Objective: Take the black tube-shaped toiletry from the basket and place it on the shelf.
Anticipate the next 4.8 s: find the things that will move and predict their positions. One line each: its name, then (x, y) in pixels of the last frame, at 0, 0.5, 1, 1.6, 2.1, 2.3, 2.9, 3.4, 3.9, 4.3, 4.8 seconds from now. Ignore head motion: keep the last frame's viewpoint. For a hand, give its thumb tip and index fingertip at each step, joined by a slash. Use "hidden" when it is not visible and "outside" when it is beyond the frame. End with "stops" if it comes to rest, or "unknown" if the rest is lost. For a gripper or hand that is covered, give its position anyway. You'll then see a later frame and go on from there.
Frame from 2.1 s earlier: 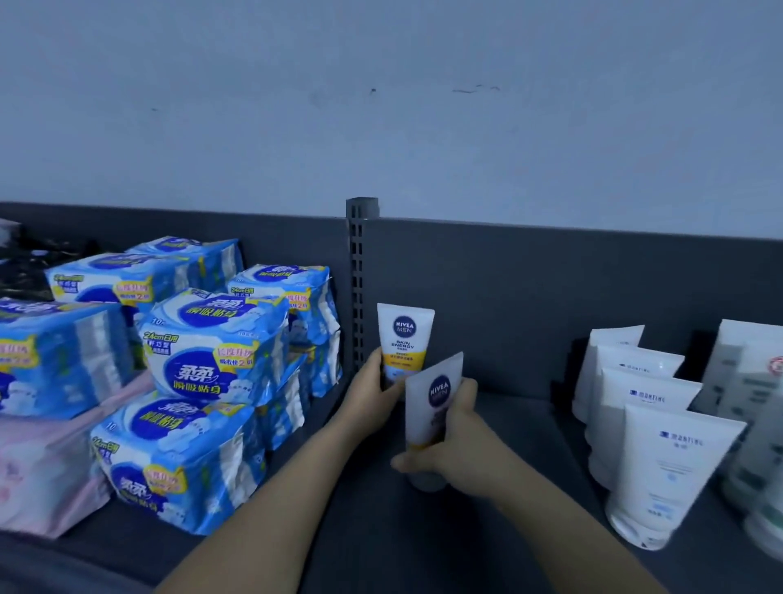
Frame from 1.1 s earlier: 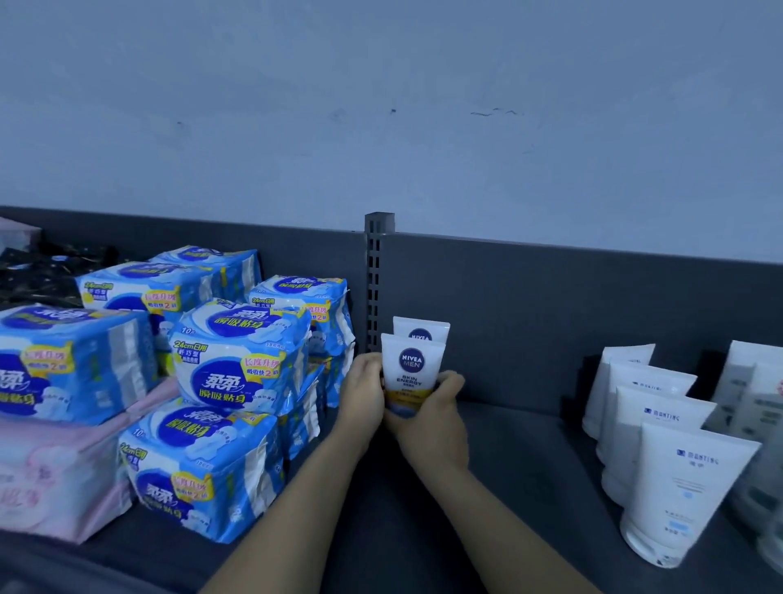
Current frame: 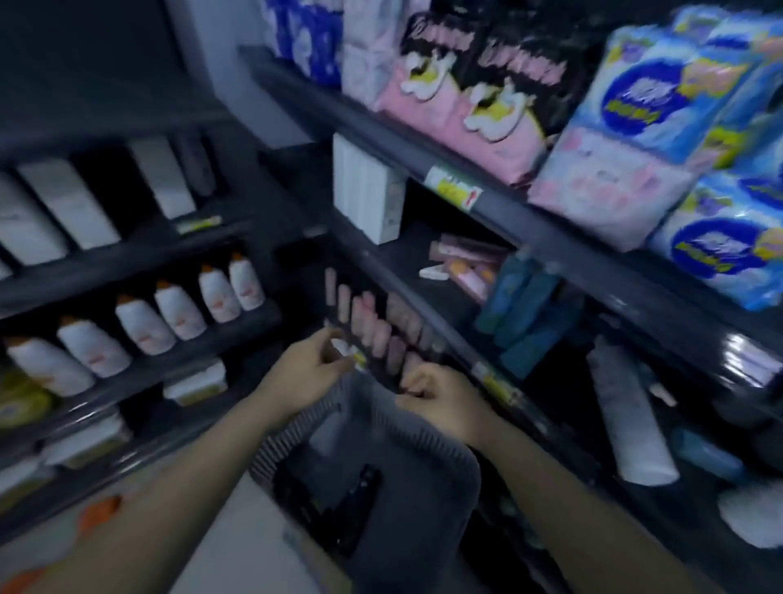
black tube with red label: (297, 500) (301, 483) (303, 475) (323, 465) (324, 470) (323, 475) (328, 403) outside outside outside outside
black tube with purple label: (356, 506) (356, 506) (354, 500) (358, 533) (387, 481) (383, 481) (402, 408) outside outside outside outside
left hand: (355, 356)/(349, 334) (314, 468)/(311, 444) (324, 484)/(328, 474) (334, 477)/(336, 482) (344, 494)/(309, 486) (345, 491)/(314, 494) (360, 428)/(335, 420) (777, 452)/(710, 362) outside outside outside
right hand: (393, 401)/(404, 399) (378, 459)/(384, 453) (380, 473)/(377, 469) (379, 496)/(371, 492) (378, 499)/(396, 482) (374, 502)/(394, 480) (378, 417)/(380, 419) outside outside outside outside

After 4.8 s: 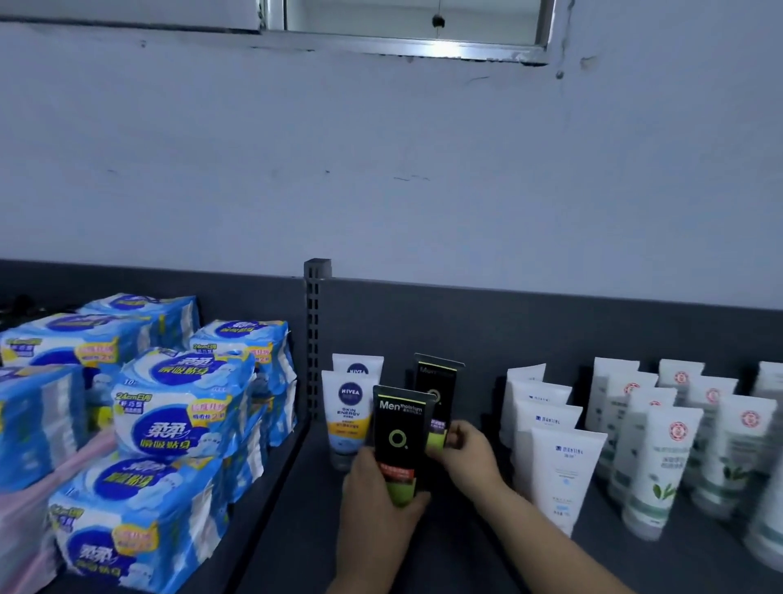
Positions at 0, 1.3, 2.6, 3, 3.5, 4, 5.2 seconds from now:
white and yellow Nivea tube: (347, 416) (347, 416) (353, 398) (346, 402) (352, 405) (348, 413) (347, 404)
black tube with red label: (399, 446) (420, 394) (426, 357) stops
black tube with purple label: (436, 394) (462, 409) (432, 408) (423, 405) (425, 406) stops
left hand: (431, 495)/(390, 449) (430, 439)/(415, 407) (390, 432)/(326, 376) (371, 422)/(314, 370) (385, 435)/(318, 378) (324, 391)/(345, 404) (333, 396)/(354, 391)
right hand: (423, 458)/(433, 439) (442, 442)/(483, 407) (405, 439)/(444, 414) (399, 450)/(430, 424) (394, 438)/(443, 404) (314, 445)/(356, 403) (328, 409)/(340, 396)

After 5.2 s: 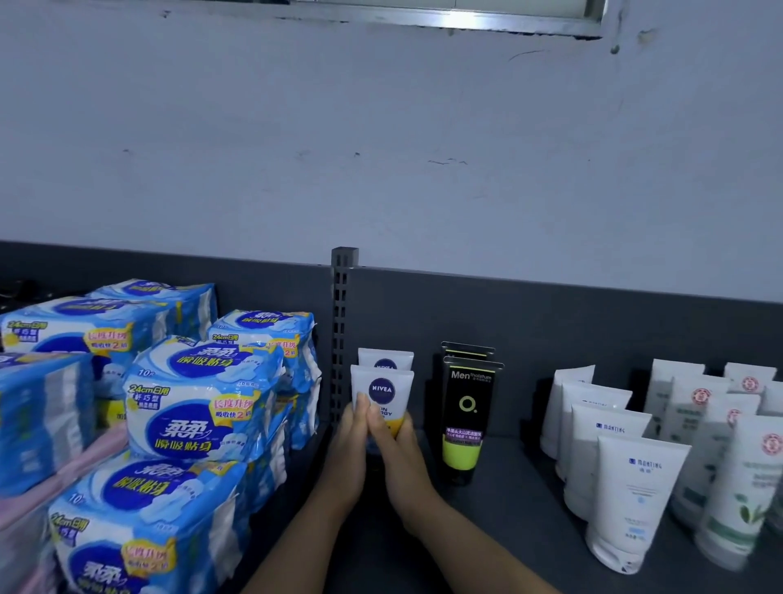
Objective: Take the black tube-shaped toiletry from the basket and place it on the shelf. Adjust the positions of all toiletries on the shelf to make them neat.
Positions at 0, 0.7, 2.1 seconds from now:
left hand: (366, 395)/(385, 390) (362, 390)/(335, 382) (508, 424)/(446, 405)
right hand: (362, 409)/(371, 396) (367, 406)/(408, 395) (517, 398)/(478, 409)

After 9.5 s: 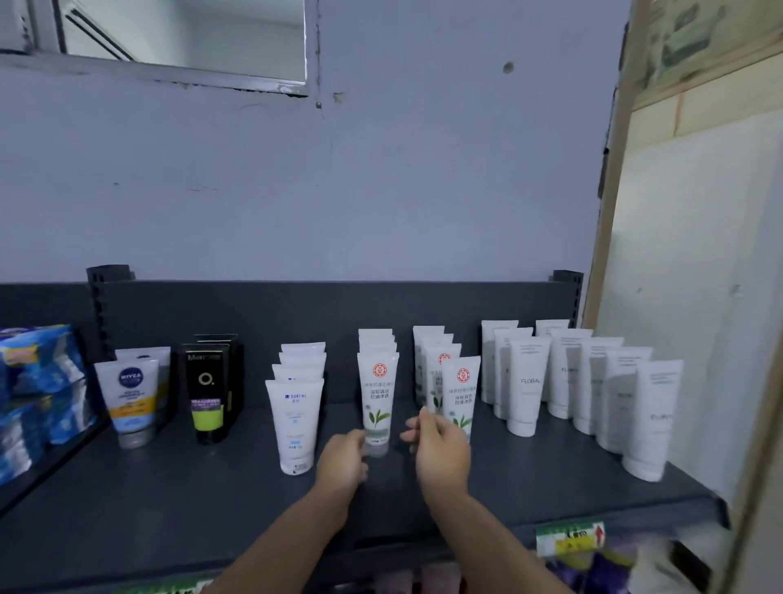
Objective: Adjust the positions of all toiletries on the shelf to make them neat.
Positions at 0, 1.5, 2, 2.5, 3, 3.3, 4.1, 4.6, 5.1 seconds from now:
left hand: (362, 437)/(367, 449) (428, 381)/(451, 389) (413, 374)/(451, 381) (411, 376)/(445, 382) (410, 390)/(412, 412) (465, 428)/(468, 437) (492, 378)/(522, 385) (502, 383)/(524, 388) (524, 391)/(522, 393)
right hand: (426, 408)/(405, 431) (456, 399)/(440, 395) (471, 366)/(430, 381) (464, 376)/(423, 385) (478, 383)/(460, 405) (520, 418)/(518, 425) (540, 383)/(509, 388) (538, 377)/(502, 382) (566, 339)/(556, 325)

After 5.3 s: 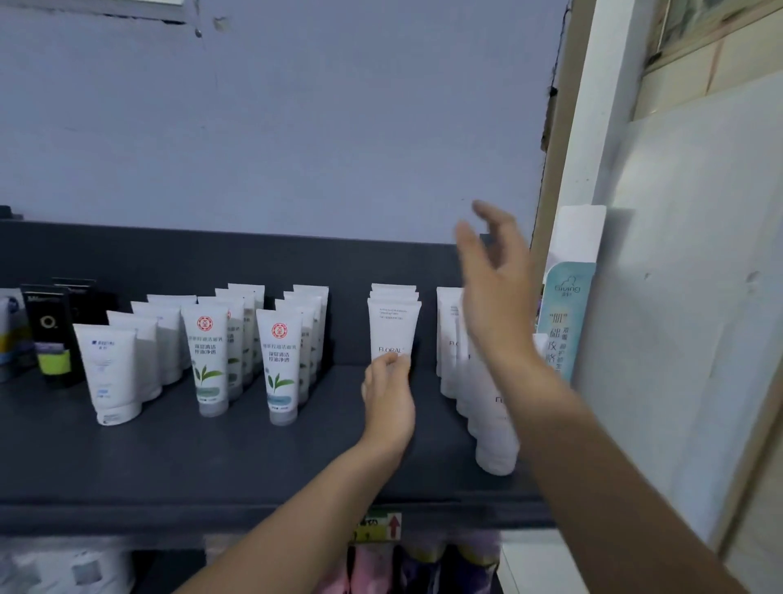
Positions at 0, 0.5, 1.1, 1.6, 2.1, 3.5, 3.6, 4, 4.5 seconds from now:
white FLORAL tube: (495, 416) (501, 398) (495, 398) (483, 396) (475, 395) (393, 365) (393, 365) (391, 363) (380, 368)
left hand: (401, 357)/(403, 350) (468, 350)/(501, 371) (472, 357)/(509, 365) (457, 357)/(491, 365) (480, 407)/(473, 388) (397, 416)/(380, 359) (396, 416)/(379, 360) (388, 417)/(371, 368) (277, 461)/(270, 390)
right hand: (463, 222)/(474, 200) (546, 359)/(513, 362) (539, 352)/(485, 351) (524, 353)/(476, 355) (505, 375)/(486, 391) (378, 410)/(400, 401) (375, 410)/(400, 402) (373, 414)/(399, 402) (348, 444)/(386, 417)

